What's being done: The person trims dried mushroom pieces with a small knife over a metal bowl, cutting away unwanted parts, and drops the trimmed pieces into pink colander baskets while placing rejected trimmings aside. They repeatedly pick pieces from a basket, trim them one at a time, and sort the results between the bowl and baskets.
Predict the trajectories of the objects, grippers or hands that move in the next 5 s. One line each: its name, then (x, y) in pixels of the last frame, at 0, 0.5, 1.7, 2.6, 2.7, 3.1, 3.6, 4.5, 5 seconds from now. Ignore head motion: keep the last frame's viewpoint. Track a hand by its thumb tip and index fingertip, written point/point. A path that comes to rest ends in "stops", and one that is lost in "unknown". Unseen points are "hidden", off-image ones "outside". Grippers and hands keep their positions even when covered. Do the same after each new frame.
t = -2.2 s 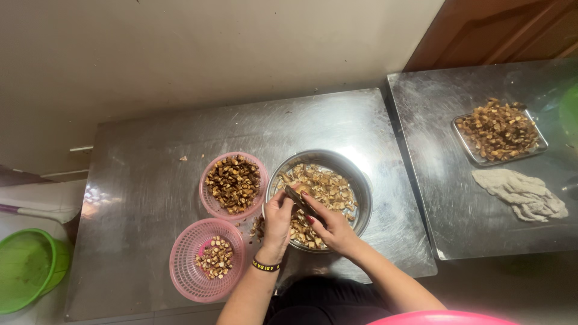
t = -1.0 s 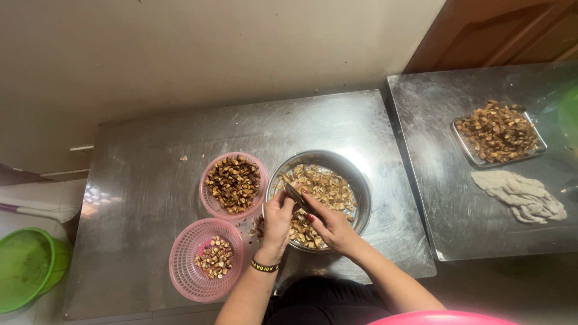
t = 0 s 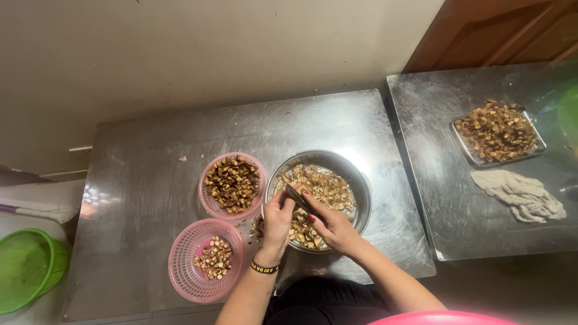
small knife: (304, 205) (327, 209) (343, 214) (332, 210) (339, 207) (309, 202) (322, 209) (309, 204) (327, 212)
right hand: (313, 220)/(306, 193) (326, 197)/(319, 184) (339, 189)/(333, 180) (329, 194)/(320, 187) (336, 191)/(328, 184) (317, 218)/(311, 191) (323, 200)/(314, 193) (315, 218)/(309, 190) (325, 199)/(317, 188)

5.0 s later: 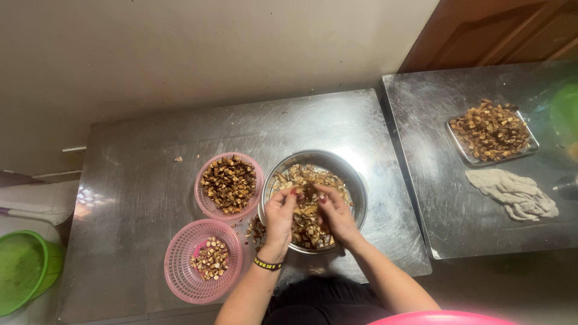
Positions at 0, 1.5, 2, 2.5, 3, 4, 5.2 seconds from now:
small knife: (323, 211) (307, 202) (347, 217) (344, 220) (334, 215) (306, 213) (308, 206)
tan dried mushroom slice: (299, 190) hidden (299, 186) (284, 188) hidden hidden hidden
left hand: (295, 193)/(299, 188) (299, 197)/(302, 193) (297, 196)/(298, 189) (279, 195)/(283, 187) (236, 181)/(231, 176) (298, 207)/(302, 194) (299, 200)/(304, 193)
right hand: (321, 199)/(313, 188) (311, 214)/(308, 190) (341, 193)/(335, 183) (335, 206)/(329, 186) (333, 210)/(322, 199) (308, 227)/(307, 196) (314, 221)/(311, 197)

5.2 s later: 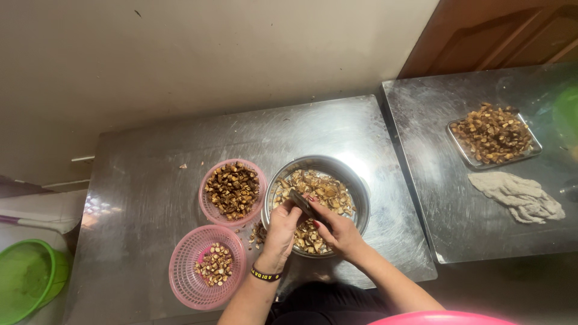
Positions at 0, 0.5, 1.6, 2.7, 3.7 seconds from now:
small knife: (310, 210) (341, 221) (336, 215) (325, 216) (336, 212)
right hand: (317, 225)/(313, 201) (332, 204)/(327, 186) (327, 210)/(327, 185) (324, 214)/(316, 192) (335, 201)/(323, 194)

